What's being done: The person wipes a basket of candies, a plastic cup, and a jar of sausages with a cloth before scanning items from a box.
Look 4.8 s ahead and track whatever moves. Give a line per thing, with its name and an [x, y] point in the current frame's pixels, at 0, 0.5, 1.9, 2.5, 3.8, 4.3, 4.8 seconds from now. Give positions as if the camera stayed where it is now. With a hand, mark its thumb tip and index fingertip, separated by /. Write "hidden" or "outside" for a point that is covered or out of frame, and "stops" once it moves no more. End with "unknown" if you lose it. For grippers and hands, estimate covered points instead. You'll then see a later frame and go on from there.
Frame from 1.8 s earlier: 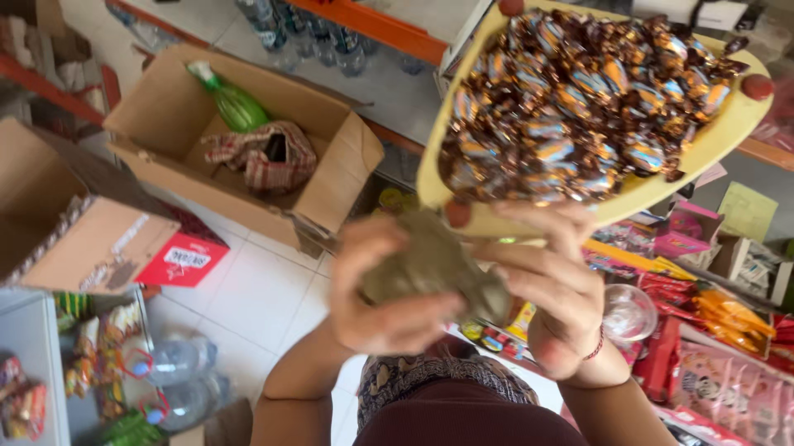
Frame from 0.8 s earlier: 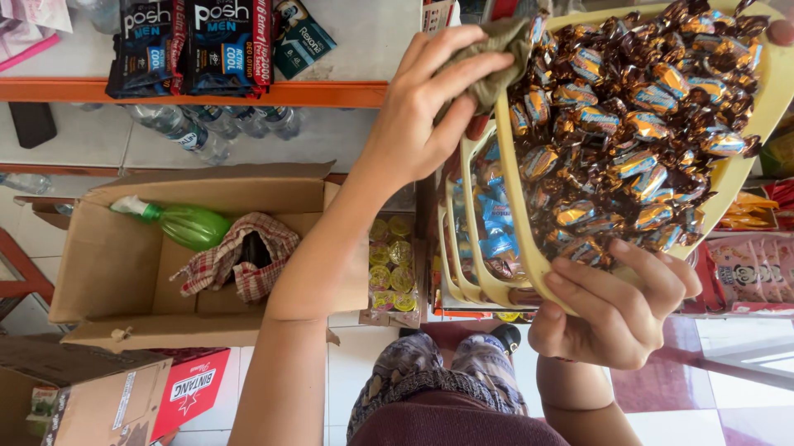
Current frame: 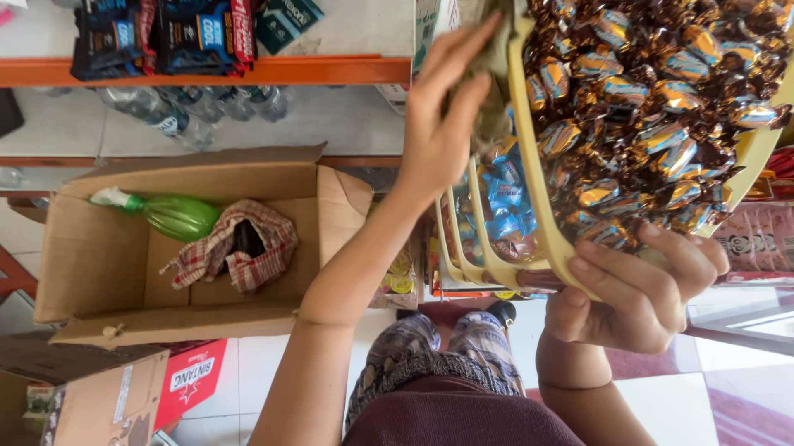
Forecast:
olive green cloth: [490, 81] [555, 155] [487, 252] [470, 181] [286, 250] [301, 263] [301, 263]
red and white checkered cloth: [238, 248] [238, 248] [238, 248] [238, 248] [265, 248] [228, 239] [263, 248]
left hand: [479, 76]/[492, 25] [498, 168]/[525, 126] [484, 284]/[470, 258] [481, 239]/[486, 220] [257, 227]/[258, 223] [216, 211]/[216, 200] [209, 292]/[188, 269]
right hand: [566, 280]/[565, 261] [574, 284]/[580, 263] [605, 288]/[611, 263] [580, 282]/[669, 283] [280, 277]/[262, 240] [257, 258]/[261, 213] [289, 216]/[294, 199]

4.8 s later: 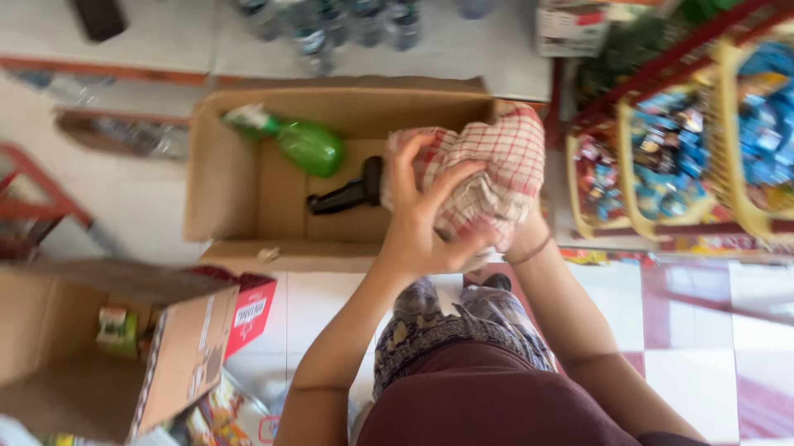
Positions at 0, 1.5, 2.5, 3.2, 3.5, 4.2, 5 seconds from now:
red and white checkered cloth: [478, 180] outside outside outside outside outside outside
left hand: [473, 216]/[466, 188] outside outside outside outside outside outside
right hand: [483, 150]/[491, 132] outside outside outside outside outside outside

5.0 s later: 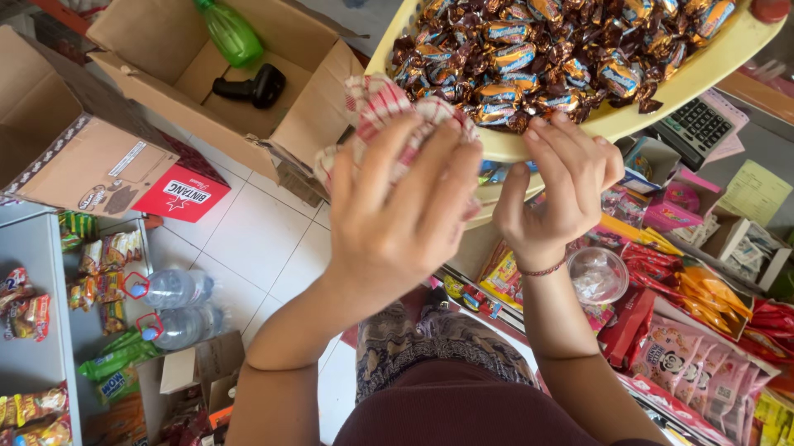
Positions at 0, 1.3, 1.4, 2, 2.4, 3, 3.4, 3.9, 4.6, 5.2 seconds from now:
red and white checkered cloth: [397, 136] [462, 145] [414, 139] [629, 253] [563, 202] [657, 178] [783, 73] [767, 109] [671, 190] [650, 207]
left hand: [470, 185]/[471, 151] [512, 200]/[524, 194] [479, 192]/[480, 183] [514, 403]/[603, 304] [537, 185]/[560, 123] [645, 148]/[694, 96] [633, 152]/[646, 97] [632, 155]/[641, 101] [626, 139]/[627, 96] [611, 156]/[678, 115]
right hand: [522, 160]/[527, 135] [528, 156]/[556, 141] [525, 155]/[553, 141] [550, 244]/[588, 226] [527, 208]/[545, 169] [606, 181]/[647, 145] [756, 73]/outside [720, 143]/[759, 75] [664, 192]/[699, 143] [667, 192]/[706, 157]

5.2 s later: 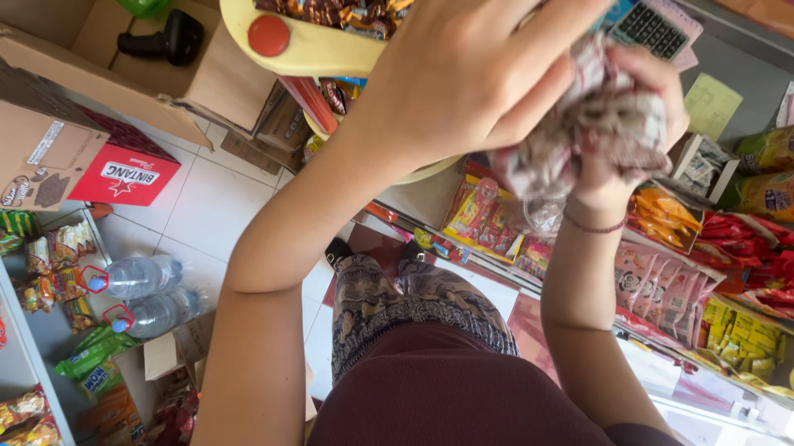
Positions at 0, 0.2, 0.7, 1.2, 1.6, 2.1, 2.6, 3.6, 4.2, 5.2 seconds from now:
red and white checkered cloth: [589, 124] [589, 164] [326, 118] [294, 116] [351, 162] [306, 119] [319, 54] outside outside [318, 44]
left hand: [534, 60]/outside [559, 234]/[597, 178] [358, 121]/[337, 105] [315, 124]/[259, 93] [374, 174]/[365, 178] [320, 139]/[306, 130] [323, 54]/[326, 31] outside outside [323, 33]/outside
right hand: [606, 104]/[646, 58] [521, 201]/[527, 151] [462, 155]/[467, 128] [445, 139]/[437, 129] [449, 138]/[438, 127] [411, 153]/[406, 131] [326, 129]/[352, 108] [327, 120]/[364, 113] [316, 109]/[353, 107] [333, 121]/[361, 121]

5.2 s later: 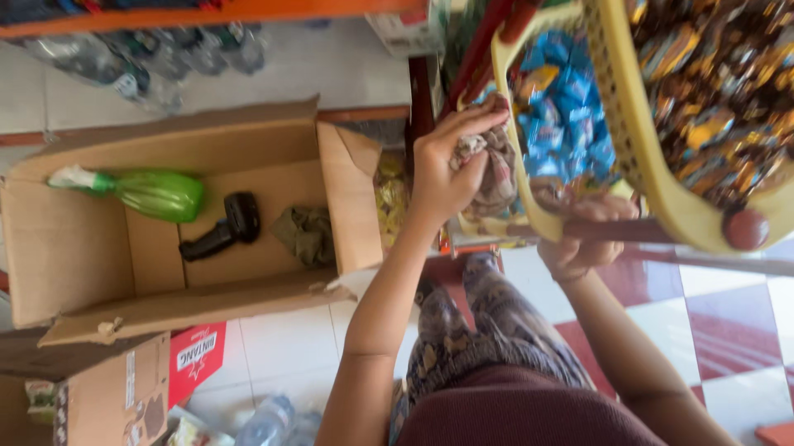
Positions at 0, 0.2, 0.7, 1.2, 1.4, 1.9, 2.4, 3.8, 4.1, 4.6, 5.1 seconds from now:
red and white checkered cloth: [486, 167] [507, 249] [522, 297] [629, 319] [657, 294] [657, 299] [588, 309] [584, 268] [581, 269] [538, 305] [433, 349]
clear plastic cup: [698, 172] [698, 172] [698, 172] [698, 172] [693, 162] [689, 210] [603, 246] [563, 215] stops
left hand: [478, 154]/[502, 120] [497, 216]/[518, 192] [499, 284]/[518, 267] [617, 290]/[617, 283] [656, 260]/[656, 260] [652, 261]/[647, 256] [563, 267]/[560, 286] [563, 236]/[555, 248] [560, 236]/[553, 247] [507, 278]/[513, 286] [401, 371]/[402, 357]
right hand: [569, 229]/[571, 210] [569, 229]/[571, 211] [552, 226]/[563, 219] [663, 205]/[722, 183] [658, 194]/[701, 174] [655, 240]/[717, 203] [600, 267]/[626, 254] [575, 236]/[585, 220] [581, 232]/[581, 218] [563, 291]/[564, 272] [429, 340]/[411, 317]

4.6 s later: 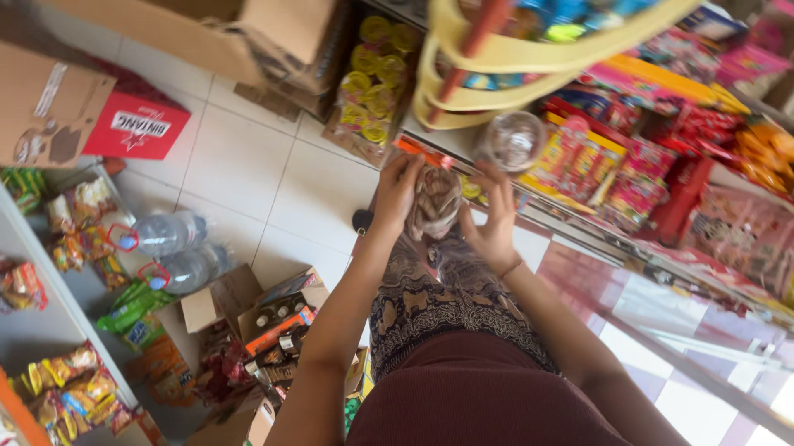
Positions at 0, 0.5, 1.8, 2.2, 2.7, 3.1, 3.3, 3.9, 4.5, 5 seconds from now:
olive green cloth: outside outside outside [272, 160] [469, 220] [641, 250] [661, 236] [685, 208] [791, 202] outside
red and white checkered cloth: [434, 202] [303, 162] [337, 67] [332, 179] [486, 229] [663, 269] [772, 262] [749, 219] hidden hidden
left hand: [421, 157]/[424, 172] [250, 147]/[263, 142] outside [286, 196]/[271, 150] [474, 235]/[472, 207] [643, 246]/[642, 209] [656, 213]/[665, 206] [685, 180]/[695, 184] [793, 184]/[779, 169] outside
right hand: [463, 199]/[473, 174] [311, 164]/[306, 131] [339, 67]/[358, 39] [320, 183]/[323, 152] [475, 234]/[489, 203] [658, 275]/[697, 264] [746, 261]/[792, 276] [762, 217]/outside outside outside

